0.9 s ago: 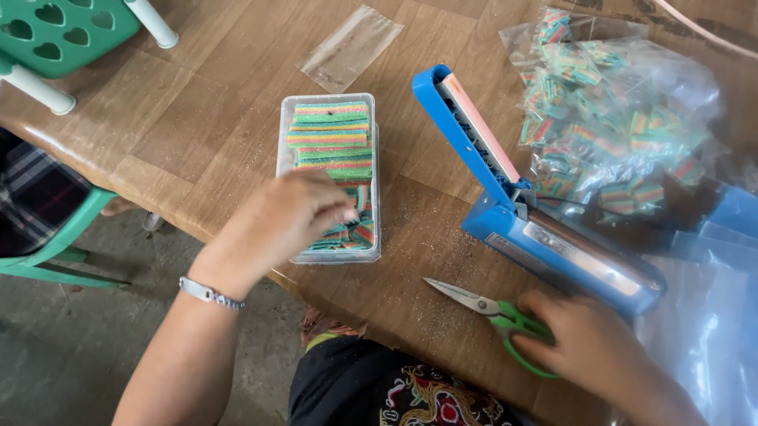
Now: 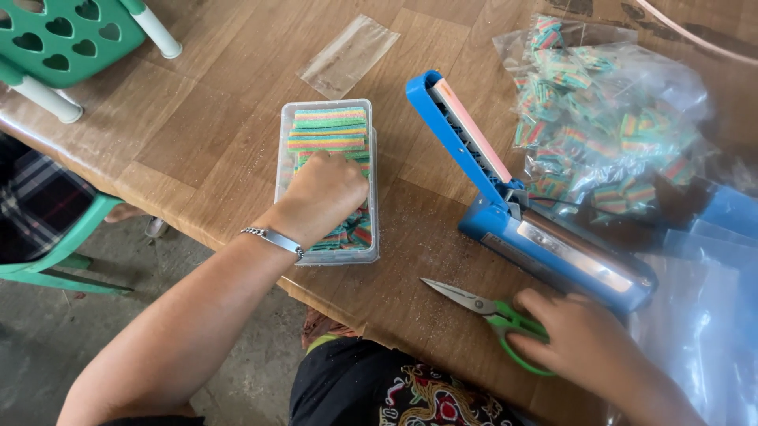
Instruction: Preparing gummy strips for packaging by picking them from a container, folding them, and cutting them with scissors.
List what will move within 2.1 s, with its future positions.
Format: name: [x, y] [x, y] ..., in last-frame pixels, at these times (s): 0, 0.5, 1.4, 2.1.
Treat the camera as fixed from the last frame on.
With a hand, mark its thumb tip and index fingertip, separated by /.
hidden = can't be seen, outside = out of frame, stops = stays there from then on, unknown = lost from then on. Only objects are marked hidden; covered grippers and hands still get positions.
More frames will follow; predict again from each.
rainbow gummy strip: hidden hidden [344, 142] [356, 159]
left hand: [330, 188]/[338, 201] [333, 177]/[325, 186] [329, 144]/[318, 154] [330, 115]/[331, 121]
right hand: [514, 342]/[522, 313] [514, 342]/[520, 312] [512, 341]/[518, 313] [503, 328]/[511, 303]

